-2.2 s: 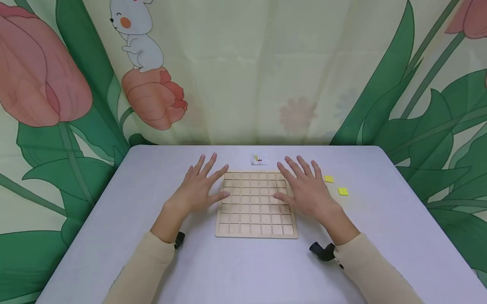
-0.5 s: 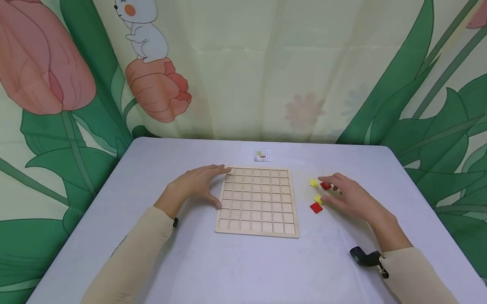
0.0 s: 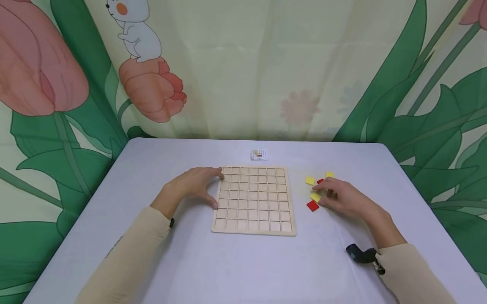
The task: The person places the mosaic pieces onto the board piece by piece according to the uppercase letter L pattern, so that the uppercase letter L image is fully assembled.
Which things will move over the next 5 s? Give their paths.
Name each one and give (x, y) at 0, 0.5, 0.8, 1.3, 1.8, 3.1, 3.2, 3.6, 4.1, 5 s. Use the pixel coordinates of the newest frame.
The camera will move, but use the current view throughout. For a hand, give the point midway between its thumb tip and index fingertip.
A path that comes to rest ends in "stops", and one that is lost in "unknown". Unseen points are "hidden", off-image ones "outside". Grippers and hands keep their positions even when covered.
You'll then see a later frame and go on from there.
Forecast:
yellow square mosaic tile: (316, 197) (314, 197) (313, 196) (315, 191) (303, 178) (260, 160) (258, 160) (247, 166) (246, 173) (245, 176)
right hand: (320, 199) (319, 200) (315, 200) (315, 194) (305, 180) (261, 160) (258, 160) (248, 165) (244, 174) (248, 171)

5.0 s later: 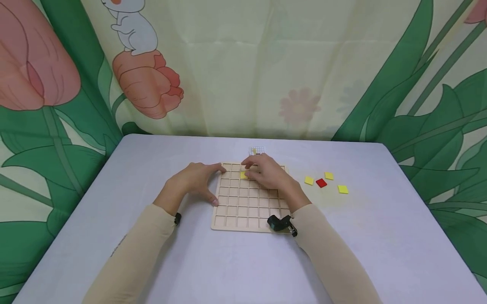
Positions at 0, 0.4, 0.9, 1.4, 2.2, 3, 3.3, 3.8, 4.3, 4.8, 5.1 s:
yellow square mosaic tile: (343, 189) (343, 189) (343, 189) (343, 189) (343, 189) (343, 189) (343, 189) (342, 189) (337, 181) (321, 175) (311, 171)
right hand: (246, 170) (266, 168) (289, 176) (309, 178) (333, 181) (342, 186) (343, 188) (341, 189) (336, 182) (321, 175) (311, 169)

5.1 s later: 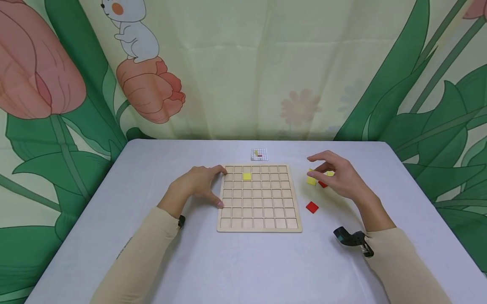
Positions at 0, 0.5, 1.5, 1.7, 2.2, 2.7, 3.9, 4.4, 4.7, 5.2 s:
yellow square mosaic tile: (312, 171) (288, 169) (251, 172) (249, 173) (245, 179) (243, 183) stops
right hand: (312, 169) (289, 167) (250, 171) (248, 172) (241, 179) (243, 181) (247, 183) (248, 180) (258, 177) (283, 181)

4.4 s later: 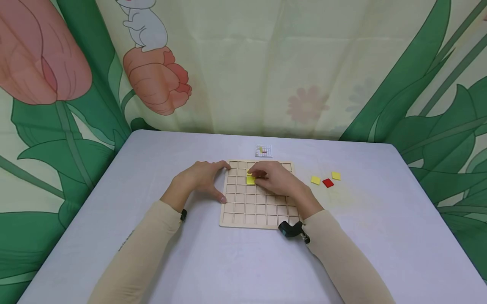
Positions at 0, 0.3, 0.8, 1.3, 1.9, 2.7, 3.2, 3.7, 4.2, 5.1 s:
yellow square mosaic tile: (316, 180) (316, 180) (316, 180) (316, 180) (316, 180) (316, 180) (316, 180) (316, 178) (311, 175) (291, 157)
right hand: (254, 177) (264, 175) (289, 179) (306, 178) (324, 172) (324, 179) (322, 181) (320, 181) (314, 178) (295, 160)

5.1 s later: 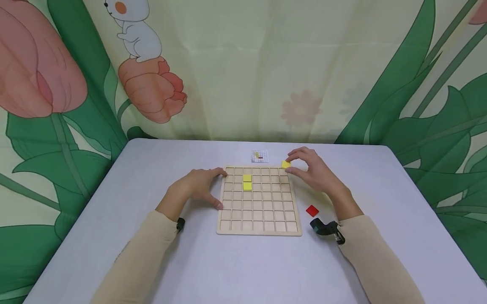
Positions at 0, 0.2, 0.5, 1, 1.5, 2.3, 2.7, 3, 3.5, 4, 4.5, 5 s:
yellow square mosaic tile: (286, 165) (279, 162) (273, 164) (260, 170) (251, 181) (247, 193) stops
right hand: (290, 167) (283, 165) (276, 168) (263, 173) (253, 185) (248, 195) (249, 198) (252, 198) (273, 188) (296, 179) (316, 172) (327, 173)

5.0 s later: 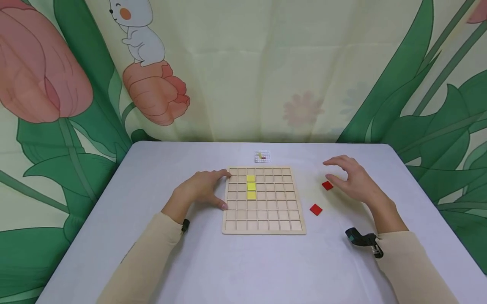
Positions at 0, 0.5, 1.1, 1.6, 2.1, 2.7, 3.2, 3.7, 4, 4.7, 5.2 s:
yellow square mosaic tile: (333, 178) (333, 178) (334, 178) (334, 178) (332, 176) (321, 173) (310, 173) (296, 173) (290, 176) (271, 184) (261, 188)
right hand: (328, 172) (337, 177) (337, 178) (337, 179) (335, 175) (325, 173) (314, 173) (301, 173) (294, 175) (273, 183) (263, 189)

